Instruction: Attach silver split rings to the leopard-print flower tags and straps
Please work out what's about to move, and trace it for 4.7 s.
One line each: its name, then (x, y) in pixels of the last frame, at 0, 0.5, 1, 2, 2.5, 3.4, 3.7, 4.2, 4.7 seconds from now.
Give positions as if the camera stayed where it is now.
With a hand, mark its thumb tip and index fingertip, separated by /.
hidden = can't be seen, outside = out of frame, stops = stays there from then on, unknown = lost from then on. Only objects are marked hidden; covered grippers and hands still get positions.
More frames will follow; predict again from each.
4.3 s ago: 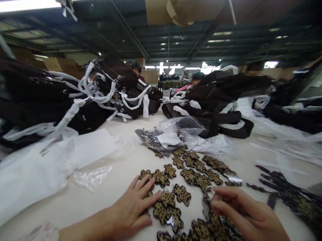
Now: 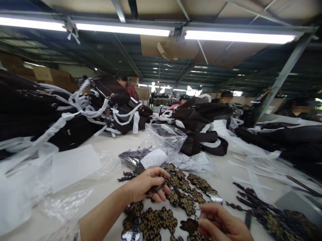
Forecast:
silver split ring: hidden hidden hidden (194, 210) (200, 208) (212, 204) stops
leopard-print flower tag: hidden hidden hidden (198, 229) (201, 219) (205, 203) stops
dark braided strap: (157, 188) (177, 191) (182, 205) (187, 218) (202, 214) (229, 205) stops
silver split ring: hidden hidden hidden hidden hidden (184, 219) (180, 211) (180, 208) (181, 208)
left hand: (165, 181)/(168, 178) (173, 195)/(170, 198) (182, 213)/(191, 211) (180, 215)/(192, 216) (158, 178)/(164, 179) (179, 215)/(180, 219) (181, 207)/(177, 213) (180, 206)/(177, 212) (179, 203)/(176, 207)

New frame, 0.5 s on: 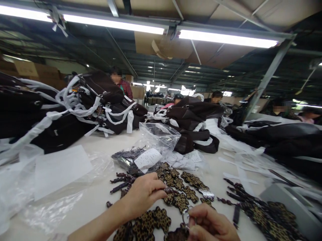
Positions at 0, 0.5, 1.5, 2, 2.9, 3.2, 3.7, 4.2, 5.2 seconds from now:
silver split ring: hidden hidden (186, 211) (193, 208) (205, 203) stops
leopard-print flower tag: hidden hidden (190, 234) (193, 223) (197, 205) stops
dark braided strap: (170, 191) (175, 206) (180, 219) (194, 214) (220, 203) stops
silver split ring: hidden hidden hidden hidden (177, 219) (173, 211) (173, 208) (174, 208) (174, 205)
left hand: (166, 195)/(163, 199) (175, 213)/(184, 210) (173, 216)/(185, 215) (151, 178)/(157, 179) (172, 216)/(173, 219) (174, 207)/(170, 213) (173, 206)/(170, 212) (172, 203)/(169, 208) (174, 203)/(170, 209)

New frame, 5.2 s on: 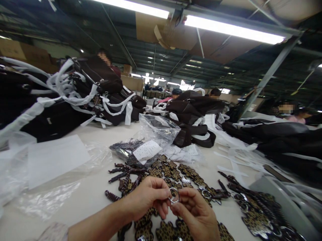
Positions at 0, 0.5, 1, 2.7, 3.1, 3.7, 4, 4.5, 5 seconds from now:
silver split ring: (174, 195) (174, 210) (176, 209) (173, 207) (186, 203) (182, 205) (176, 210) (173, 213) (173, 208)
leopard-print flower tag: hidden hidden hidden (166, 187) (166, 187) (166, 194) (168, 186) (165, 183) (165, 186)
left hand: (175, 194)/(169, 198) (175, 199)/(171, 210) (171, 216)/(174, 209) (160, 186)/(159, 188) (157, 193)/(157, 197) (162, 197)/(164, 188) (163, 196)/(167, 180) (169, 193)/(166, 185) (173, 198)/(172, 187)
right hand: (174, 203)/(178, 195) (168, 222)/(171, 207) (171, 219)/(173, 208) (170, 214)/(173, 212) (187, 207)/(187, 206) (179, 211)/(184, 211) (173, 218)/(178, 217) (171, 222)/(174, 218) (169, 215)/(174, 212)

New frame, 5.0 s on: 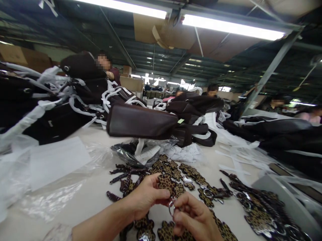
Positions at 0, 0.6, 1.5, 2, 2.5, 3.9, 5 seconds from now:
silver split ring: (174, 208) (174, 204) hidden hidden (178, 207) (190, 184) hidden
leopard-print flower tag: (166, 185) (167, 186) hidden hidden (171, 224) (185, 202) hidden
dark braided strap: hidden hidden (118, 179) (170, 196) (170, 198) (169, 203) hidden
left hand: (174, 198)/(172, 187) (174, 196)/(172, 187) (141, 173)/(145, 177) (166, 200)/(179, 200) (165, 202)/(179, 201) (170, 194)/(180, 189) (132, 180)/(141, 185)
right hand: (170, 215)/(175, 212) (172, 206)/(175, 205) unknown

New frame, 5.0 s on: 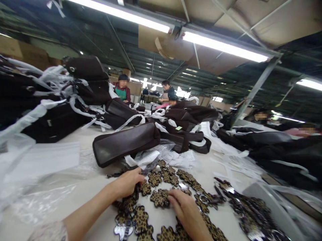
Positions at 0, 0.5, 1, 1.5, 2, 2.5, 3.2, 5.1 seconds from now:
silver split ring: hidden hidden hidden hidden hidden hidden (171, 195) (181, 212)
left hand: (132, 185)/(140, 190) (144, 186)/(153, 189) (139, 163)/(151, 162) (152, 188)/(159, 187) (160, 179)/(166, 175) (165, 182)/(171, 181) (171, 190)/(168, 188) (145, 180)/(147, 185)
right hand: (169, 196)/(164, 198) (163, 206)/(158, 211) (171, 208)/(165, 203) (189, 208)/(182, 207) (185, 196)/(177, 196) (193, 194)/(185, 191) (176, 200)/(173, 191) (179, 223)/(178, 215)

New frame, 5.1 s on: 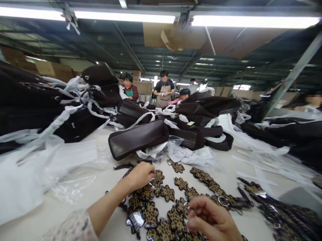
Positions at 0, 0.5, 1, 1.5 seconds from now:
silver split ring: (191, 212) (193, 211) (184, 210) (182, 208)
leopard-print flower tag: (157, 178) (167, 179) (173, 181) (177, 179)
left hand: (155, 176)/(157, 181) (167, 179)/(166, 178) (177, 182)/(172, 175) (183, 196)/(180, 181)

